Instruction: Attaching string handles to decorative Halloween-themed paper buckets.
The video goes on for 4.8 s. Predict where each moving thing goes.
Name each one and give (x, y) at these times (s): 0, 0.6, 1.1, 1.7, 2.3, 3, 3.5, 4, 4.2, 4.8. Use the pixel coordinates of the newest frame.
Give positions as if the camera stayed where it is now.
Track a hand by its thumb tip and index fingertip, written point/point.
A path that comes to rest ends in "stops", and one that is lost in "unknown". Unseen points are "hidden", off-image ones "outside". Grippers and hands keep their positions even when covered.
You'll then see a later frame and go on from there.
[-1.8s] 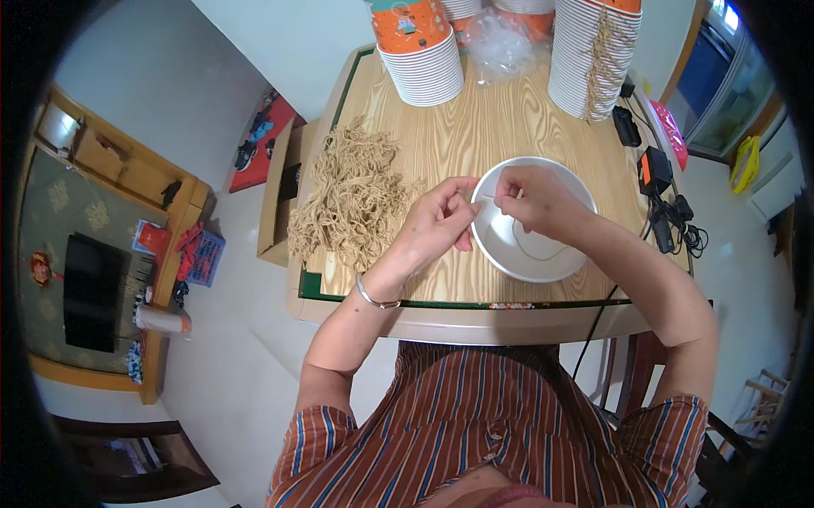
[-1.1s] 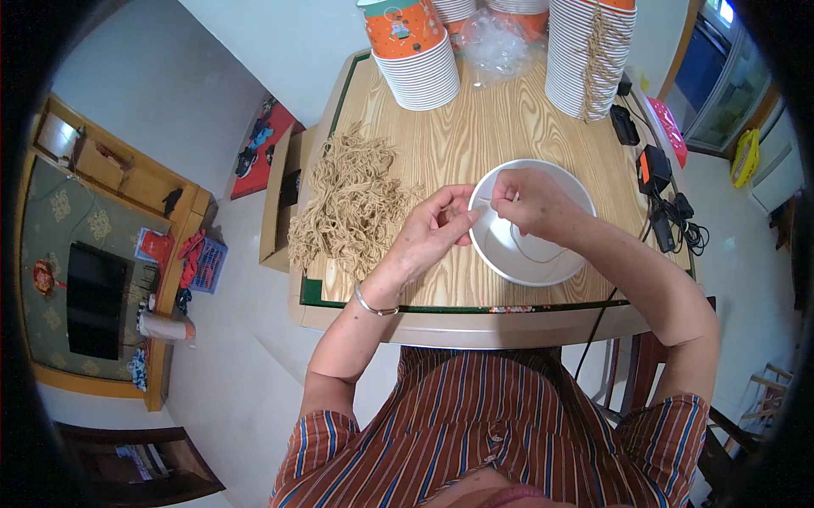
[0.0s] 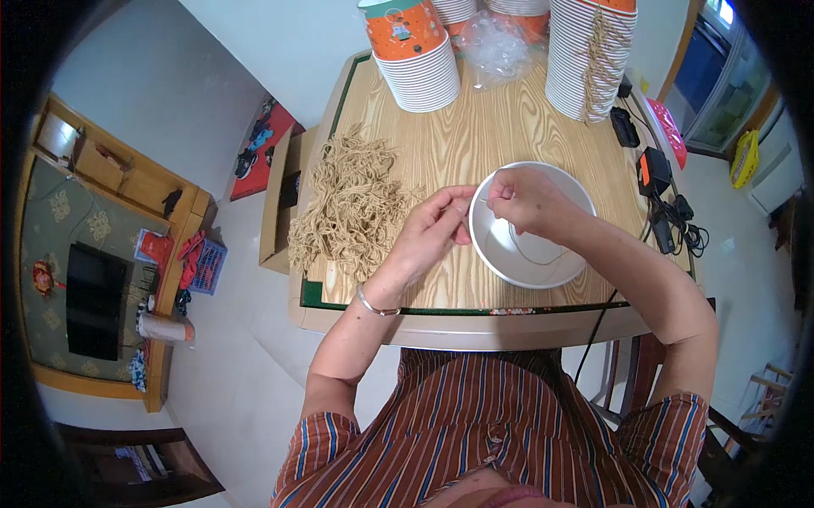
orange Halloween paper bucket: (530, 231) (528, 260) stops
tan twine string: (524, 254) (526, 255) (509, 205) (519, 221) (531, 238) (527, 264) (521, 253) (521, 264) (518, 262) (524, 270)
left hand: (469, 207)/(478, 196) (472, 203)/(475, 203) (463, 178)/(468, 174) (476, 175)/(480, 170) (491, 228)/(487, 217) (489, 236)/(489, 221) (484, 245)/(488, 230) (488, 249)/(488, 232) (496, 259)/(490, 235) (494, 258)/(489, 245)
right hand: (495, 202)/(501, 209) (488, 203)/(495, 207) (498, 206)/(503, 205) (503, 204)/(491, 186) (503, 196)/(510, 210) (505, 212)/(506, 229) (505, 224)/(503, 235) (499, 225)/(499, 241) (497, 225)/(498, 241) (495, 229)/(503, 243)

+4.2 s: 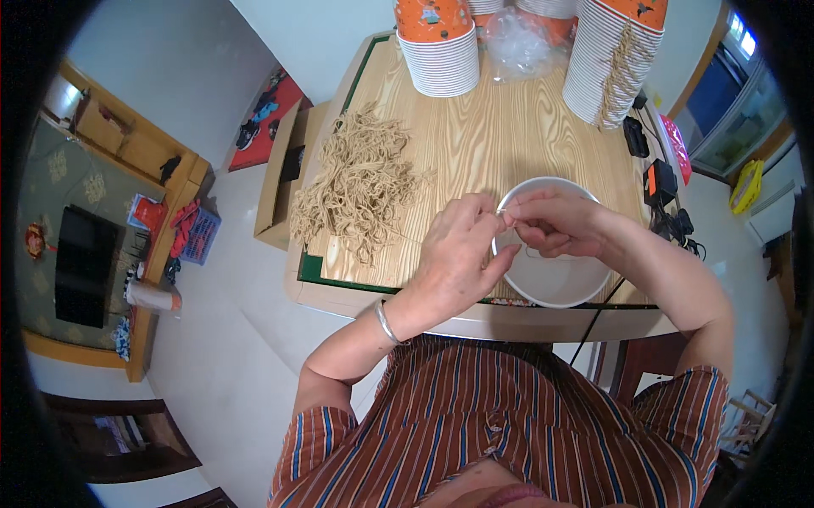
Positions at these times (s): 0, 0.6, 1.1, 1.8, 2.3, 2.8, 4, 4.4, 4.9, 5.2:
tan twine string: (529, 253) (533, 261) (530, 255) (513, 209) (503, 206) (502, 209) (496, 208) (496, 206) (498, 210) (502, 208)
left hand: (508, 248)/(505, 223) (505, 246)/(501, 234) (496, 241)/(495, 236) (492, 211)/(492, 201) (492, 211)/(492, 202) (490, 215)/(490, 205) (486, 215)/(487, 208) (487, 214)/(492, 208) (491, 214)/(494, 212) (495, 210)/(498, 209)
right hand: (512, 214)/(511, 230) (509, 218)/(516, 232) (512, 223)/(521, 232) (509, 215)/(514, 216) (504, 215)/(507, 218) (502, 217)/(505, 217) (507, 212)/(511, 208) (506, 206)/(507, 201) (507, 207)/(508, 200) (514, 213)/(516, 204)

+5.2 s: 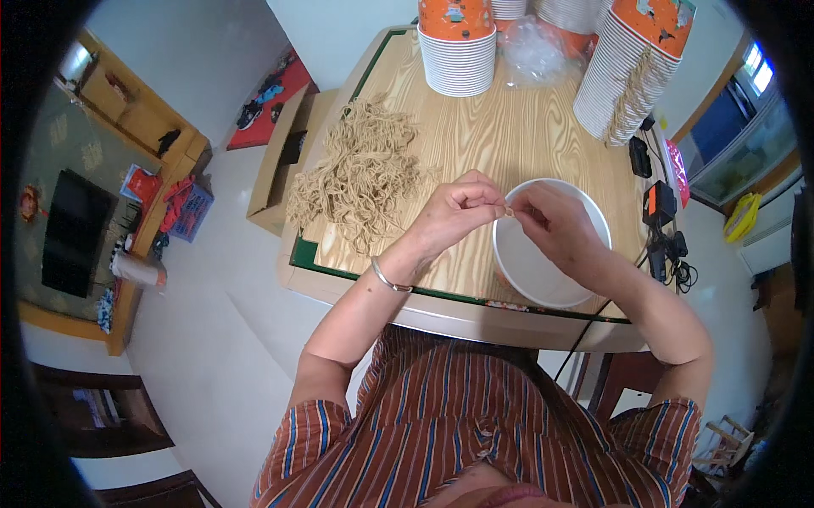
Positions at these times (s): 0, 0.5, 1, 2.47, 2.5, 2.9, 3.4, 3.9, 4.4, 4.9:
tan twine string: (509, 211) (513, 210) (517, 213) (502, 209) (500, 209) (494, 211) (559, 245) (559, 245) (554, 241) (499, 204)
left hand: (501, 212)/(504, 212) (504, 212)/(507, 208) (508, 215)/(508, 209) (490, 217)/(493, 211) (489, 217)/(492, 212) (487, 225)/(486, 223) (477, 214)/(484, 205) (486, 214)/(488, 210) (489, 215)/(489, 214) (495, 203)/(496, 204)
right hand: (520, 218)/(523, 209) (517, 220)/(520, 210) (527, 217)/(524, 211) (517, 210)/(521, 211) (515, 209)/(519, 208) (501, 204)/(510, 204) (495, 198)/(504, 205) (494, 201)/(504, 204) (505, 195)/(513, 196) (571, 180)/(570, 190)

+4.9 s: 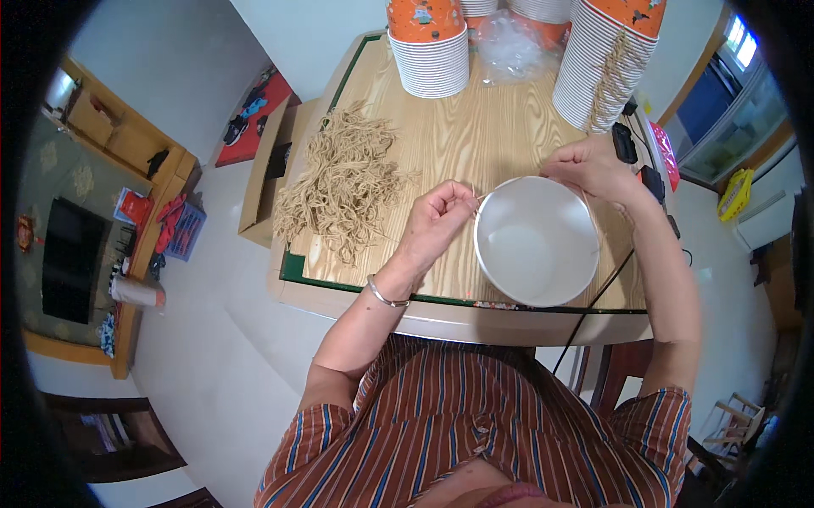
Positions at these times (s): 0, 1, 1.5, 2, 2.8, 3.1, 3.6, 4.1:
orange Halloween paper bucket: (537, 241) (527, 245) (527, 248) (588, 136) (726, 40) hidden hidden outside
tan twine string: (478, 203) (585, 258) hidden hidden hidden hidden hidden hidden
left hand: (473, 202)/(475, 203) (467, 213)/(466, 201) (478, 218)/(473, 218) (509, 135)/(505, 132) outside unknown
right hand: (550, 172)/(550, 183) (587, 214)/(584, 225) (582, 258)/(595, 273) (634, 200)/(642, 205) (763, 105)/(769, 111) unknown

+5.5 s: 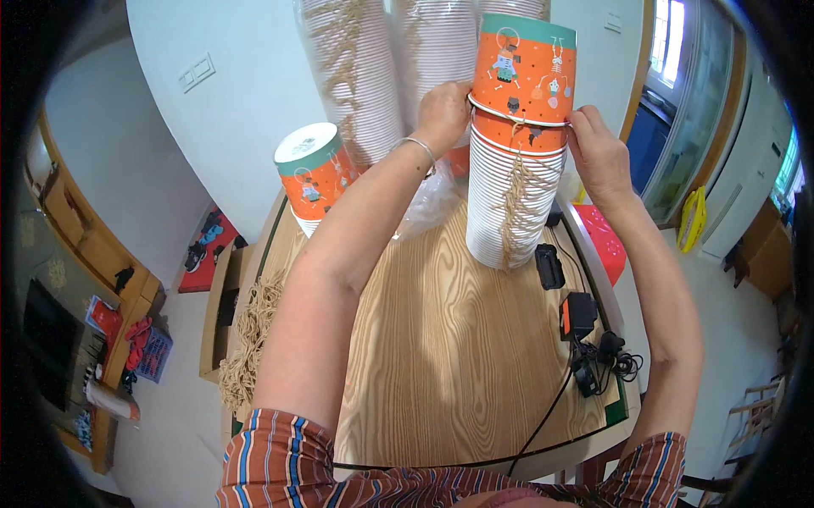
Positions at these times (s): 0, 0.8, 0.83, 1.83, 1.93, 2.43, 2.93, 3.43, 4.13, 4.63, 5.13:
orange Halloween paper bucket: (524, 70) (522, 83) (523, 84) (525, 88) stops
tan twine string: (516, 131) (512, 143) (512, 144) (516, 149) (514, 151) hidden hidden hidden hidden hidden hidden
orange Halloween paper bucket: (315, 171) (315, 171) (315, 171) (315, 171) (315, 171) (315, 171) (315, 171) (315, 171) (317, 171) (313, 167) (288, 119)
orange Halloween paper bucket: hidden hidden hidden hidden hidden hidden hidden hidden hidden (328, 215) (306, 179)
left hand: (464, 98)/(479, 88) (467, 107)/(473, 101) (466, 107)/(472, 102) (458, 112)/(471, 105) (457, 109)/(469, 102) (473, 72)/(491, 87) (468, 81)/(482, 91) (461, 105)/(457, 98) (305, 192)/(289, 181) (309, 185)/(302, 165) (281, 145)/(269, 116)
right hand: (573, 132)/(574, 118) (570, 154)/(565, 135) (569, 155)/(565, 136) (567, 157)/(565, 142) (565, 154)/(566, 141) (564, 110)/(568, 102) (556, 133)/(563, 118) (590, 141)/(591, 135) (352, 203)/(377, 162) (324, 188)/(349, 149) (303, 145)/(338, 90)

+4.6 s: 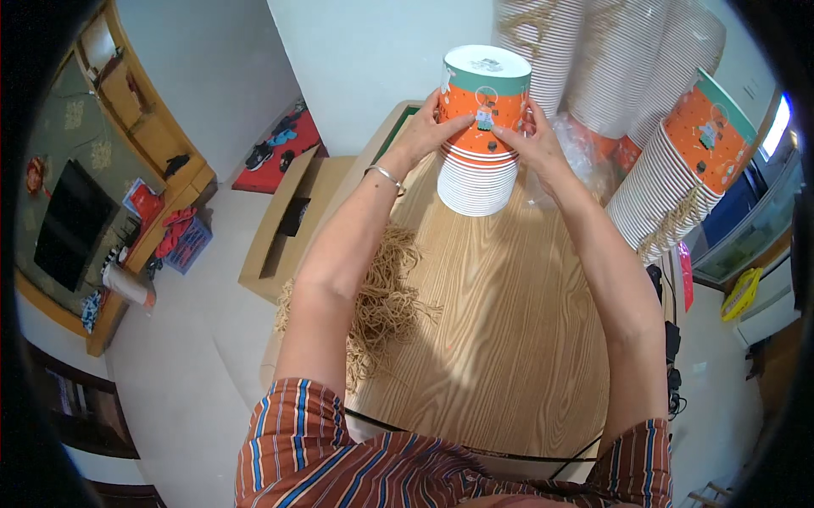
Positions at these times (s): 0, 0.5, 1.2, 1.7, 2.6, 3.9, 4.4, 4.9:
orange Halloween paper bucket: (483, 99) (503, 38) (472, 196) (480, 257) (480, 352) (444, 342) (443, 361) (459, 353)
orange Halloween paper bucket: (481, 156) (500, 111) (532, 227) (546, 257) (534, 298) (562, 247) (564, 301) (564, 301)
left hand: (475, 116)/(459, 91) (492, 60)/(466, 24) (450, 219)/(490, 205) (435, 280)/(468, 269) (421, 346)/(458, 305) (343, 347)/(409, 317) (359, 331)/(436, 309) (384, 338)/(456, 322)
right hand: (492, 127)/(520, 96) (524, 74)/(560, 36) (552, 216)/(581, 192) (540, 274)/(534, 279) (540, 357)/(546, 366) (534, 265)/(541, 264) (543, 372)/(534, 351) (528, 336)/(525, 329)

